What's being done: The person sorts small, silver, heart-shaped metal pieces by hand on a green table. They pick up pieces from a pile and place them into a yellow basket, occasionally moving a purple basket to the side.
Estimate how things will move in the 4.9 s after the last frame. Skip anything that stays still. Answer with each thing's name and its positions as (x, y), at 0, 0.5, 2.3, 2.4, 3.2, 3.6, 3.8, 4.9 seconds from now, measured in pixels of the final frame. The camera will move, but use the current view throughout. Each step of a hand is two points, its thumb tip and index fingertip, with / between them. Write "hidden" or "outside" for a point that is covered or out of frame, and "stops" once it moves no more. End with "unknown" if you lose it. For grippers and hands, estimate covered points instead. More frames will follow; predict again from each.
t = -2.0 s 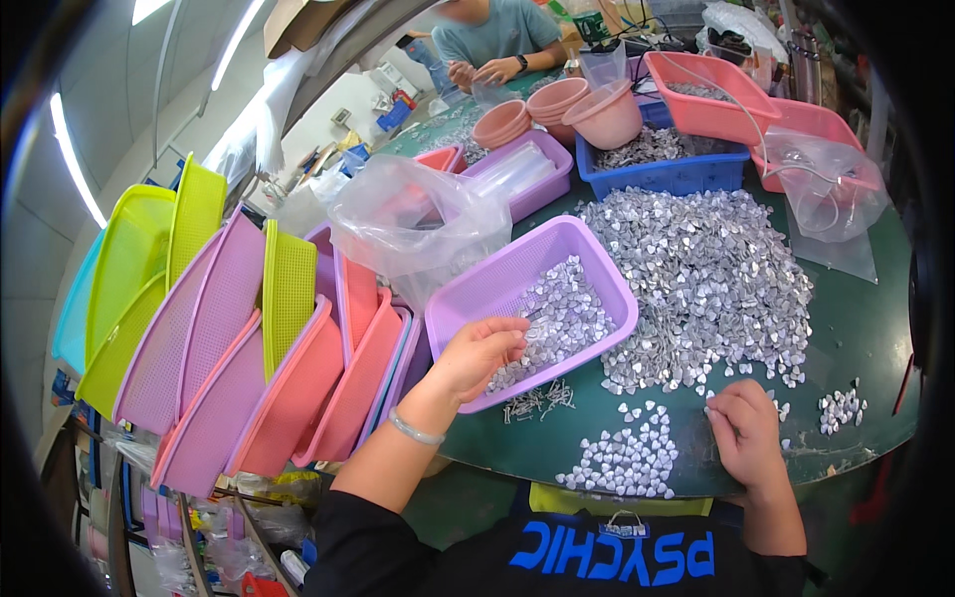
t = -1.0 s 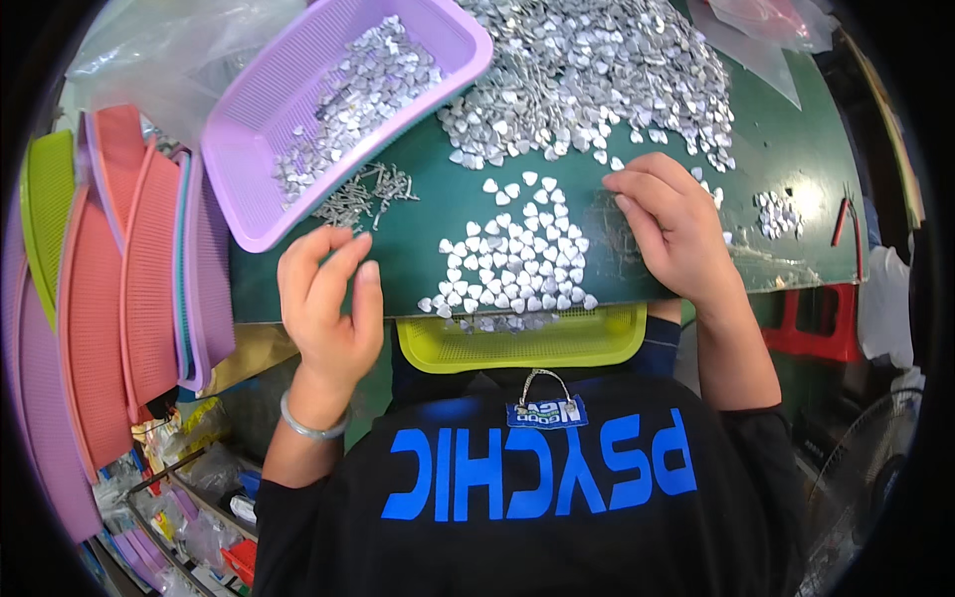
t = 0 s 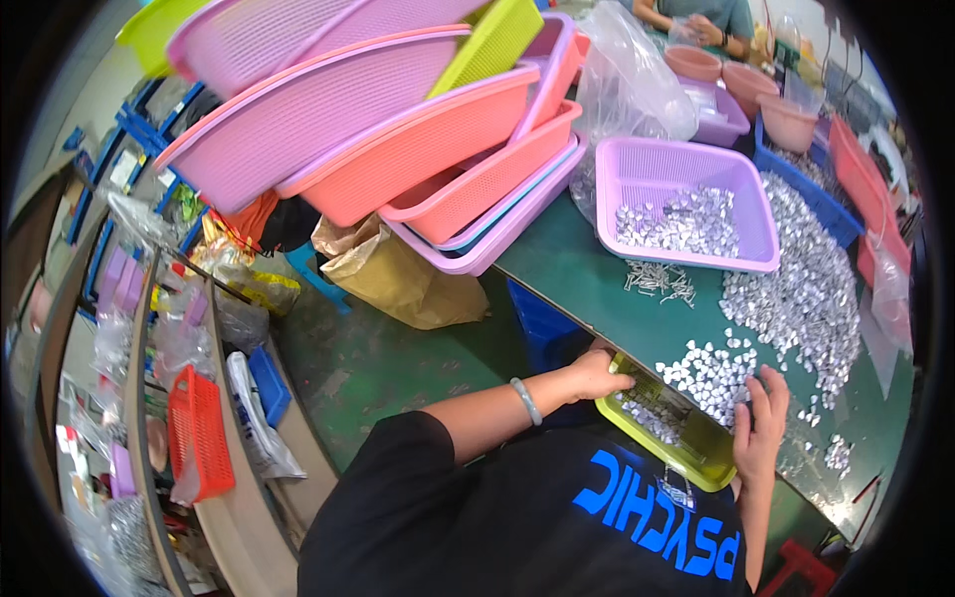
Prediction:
yellow-green plastic basket: (667, 422) (655, 433) (658, 447) stops
left hand: (624, 380)/(623, 355) (610, 395)/(618, 383) (635, 388)/(663, 369) (635, 388)/(663, 368) (638, 393)/(665, 379) (657, 416)/(686, 396) (656, 423)/(689, 402) (680, 420)/(708, 382)
right hand: (743, 408)/(749, 381) (739, 414)/(754, 393) (722, 445)/(731, 436) (722, 444)/(730, 437) (710, 445)/(733, 425) (696, 455)/(716, 425) (696, 455)/(718, 424) (700, 443)/(726, 404)

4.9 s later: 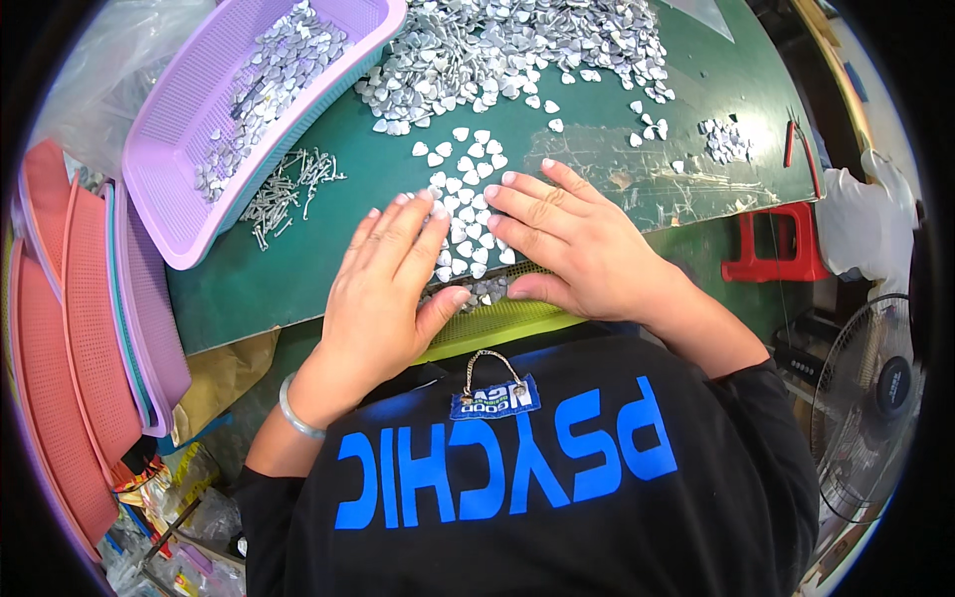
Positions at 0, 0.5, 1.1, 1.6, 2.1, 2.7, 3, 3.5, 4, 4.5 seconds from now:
small batch of silver metal hearts: (464, 216) (470, 218) (461, 233) stops
left hand: (457, 289)/(443, 219) (466, 288)/(453, 228) (449, 240)/(436, 176) (397, 167)/(392, 133) (383, 161)/(392, 142) (376, 177)/(379, 155) (388, 176)/(384, 161) (388, 192)/(392, 179) (374, 199)/(388, 177) (383, 180)/(393, 152)
right hand: (511, 285)/(496, 215) (497, 260)/(478, 180) (482, 249)/(461, 164) (457, 180)/(440, 141) (466, 144)/(466, 135) (492, 134)/(486, 124) (491, 135)/(490, 128) (513, 134)/(502, 132) (516, 165)/(500, 155) (474, 145)/(478, 143)

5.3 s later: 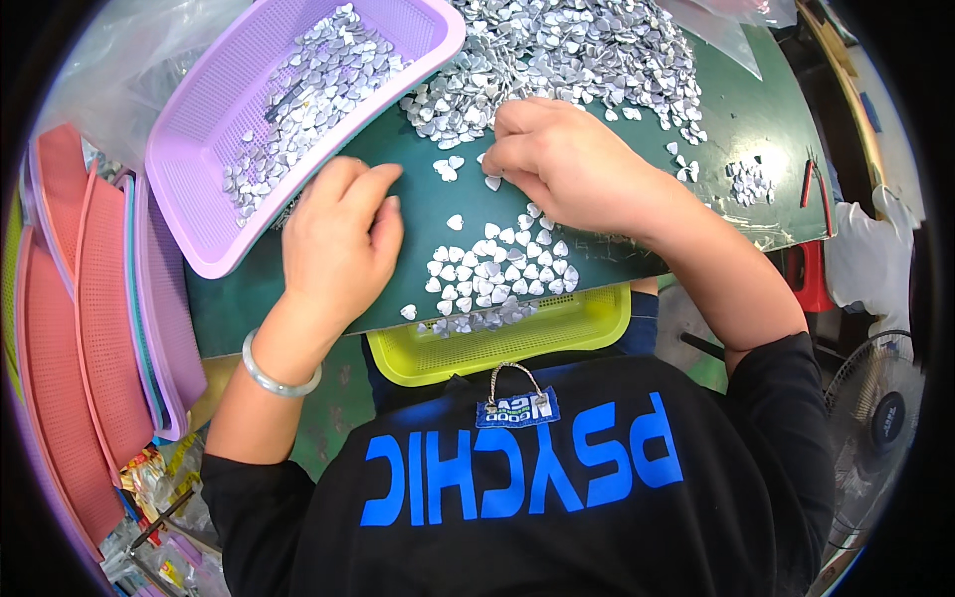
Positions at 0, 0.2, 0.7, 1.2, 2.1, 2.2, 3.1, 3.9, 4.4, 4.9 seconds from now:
left hand: (386, 203)/(391, 178) (436, 189)/(438, 166) (445, 189)/(447, 180) (424, 209)/(430, 190) (418, 192)/(424, 175) (421, 194)/(428, 178) (422, 220)/(472, 194) (429, 212)/(478, 187) (435, 218)/(480, 188) (445, 228)/(490, 203)
right hand: (511, 168)/(499, 167) (512, 169)/(509, 165) (510, 173)/(516, 168) (504, 182)/(507, 177) (478, 171)/(477, 165) (469, 169)/(466, 163) (550, 165)/(531, 155) (527, 171)/(522, 166) (560, 178)/(538, 167) (565, 203)/(532, 194)

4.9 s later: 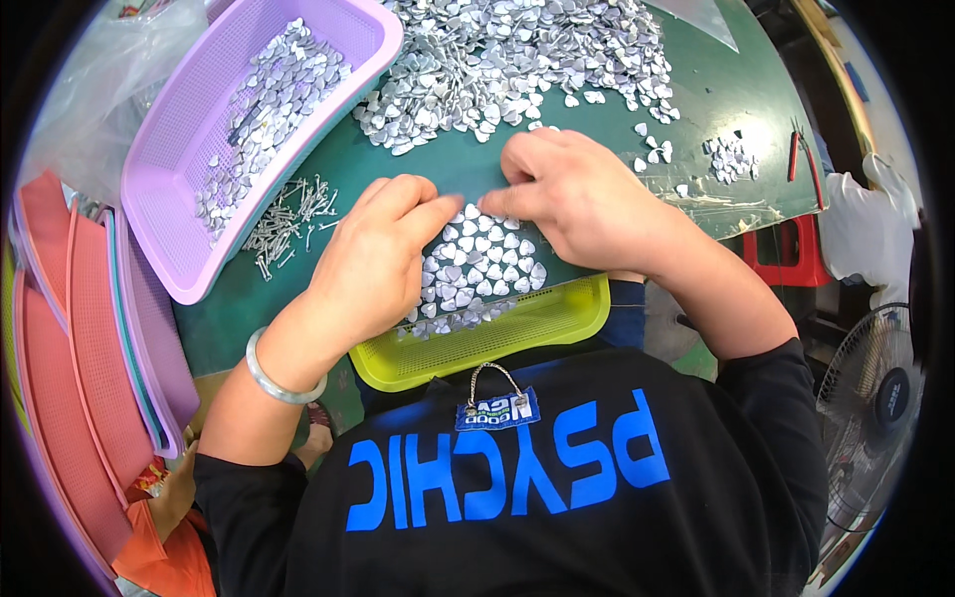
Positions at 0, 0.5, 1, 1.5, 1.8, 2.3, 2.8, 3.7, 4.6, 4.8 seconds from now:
left hand: (407, 232)/(451, 203) (431, 201)/(447, 182) (454, 183)/(465, 170) (432, 198)/(443, 183) (427, 199)/(450, 185) (434, 221)/(476, 201) (417, 192)/(443, 167) (416, 193)/(421, 172) (415, 181)/(413, 169) (417, 193)/(407, 185)
right hand: (529, 196)/(494, 190) (504, 161)/(490, 146) (507, 171)/(507, 173) (499, 173)/(503, 168) (509, 166)/(509, 168) (532, 184)/(500, 180) (525, 144)/(494, 132) (499, 177)/(500, 166) (479, 155)/(481, 155) (488, 185)/(495, 182)

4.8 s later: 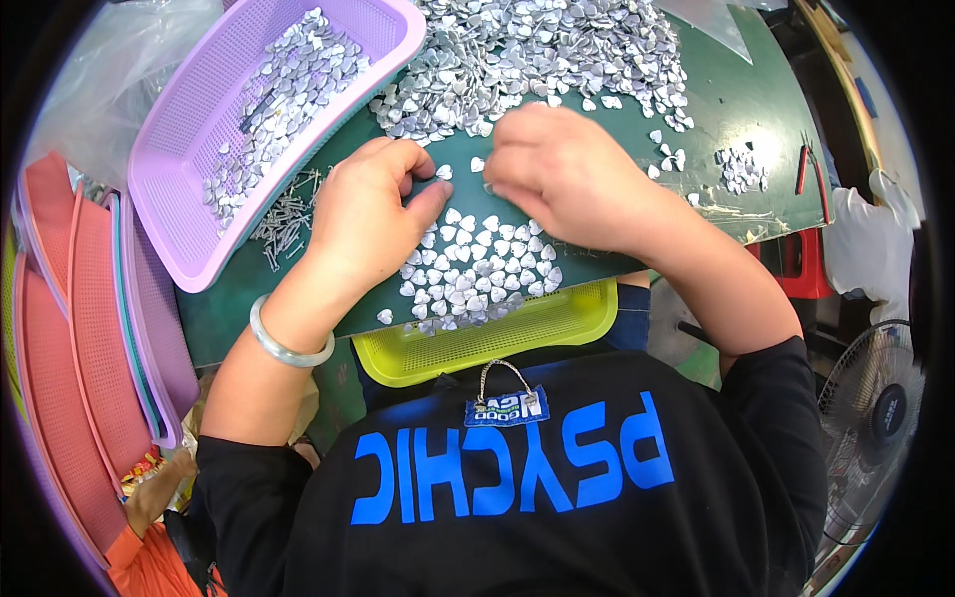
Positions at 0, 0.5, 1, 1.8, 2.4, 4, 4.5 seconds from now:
left hand: (431, 189)/(421, 181) (425, 192)/(417, 183) (438, 168)/(440, 175) (346, 252)/(372, 220) (186, 214)/(187, 191) (406, 311)/(407, 268) (428, 322)/(434, 266)
right hand: (503, 185)/(510, 182) (499, 162)/(493, 156) (475, 170)/(466, 159) (456, 192)/(458, 182) (491, 209)/(481, 197) (558, 270)/(544, 236) (539, 342)/(520, 265)

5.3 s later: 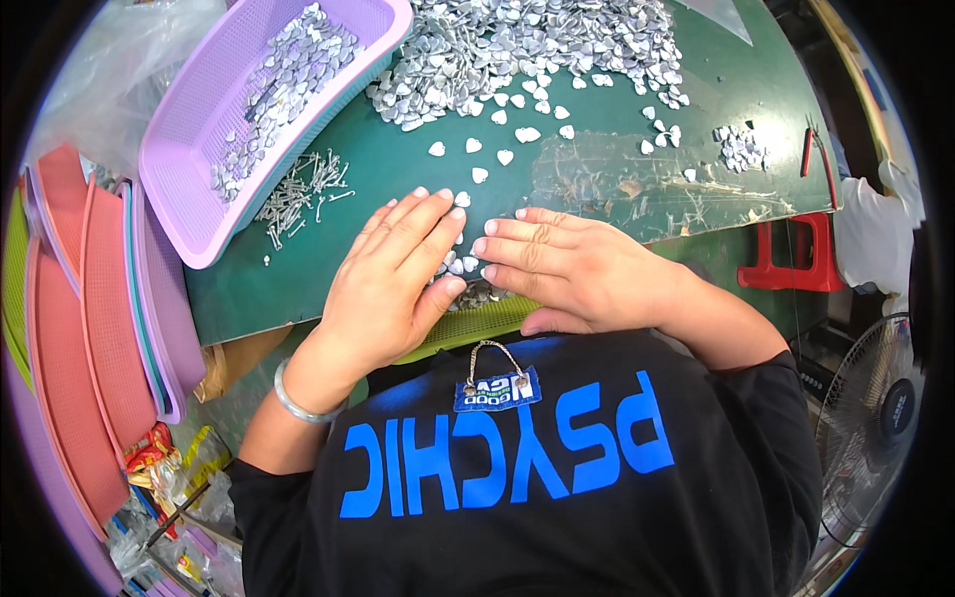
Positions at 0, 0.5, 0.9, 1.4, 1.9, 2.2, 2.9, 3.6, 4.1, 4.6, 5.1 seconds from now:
small batch of silver metal hearts: (458, 261) (487, 263) (467, 263) (469, 264) (455, 260) (447, 258) stops
left hand: (455, 281)/(458, 218) (454, 288)/(464, 243) (433, 213)/(443, 169) (470, 278)/(489, 223) (483, 291)/(512, 252) (475, 121)/(488, 98) (478, 89)/(478, 88) (432, 78)/(456, 89) (457, 83)/(493, 100) (460, 110)/(466, 96) (465, 137)/(466, 113)
right hand: (524, 326)/(492, 266) (530, 217)/(521, 166) (508, 215)/(492, 158) (577, 146)/(561, 107) (585, 151)/(546, 125) (573, 125)/(535, 101) (544, 119)/(546, 109) (505, 90)/(513, 84) (520, 92)/(522, 90) (549, 128)/(493, 100) (551, 72)/(504, 43)

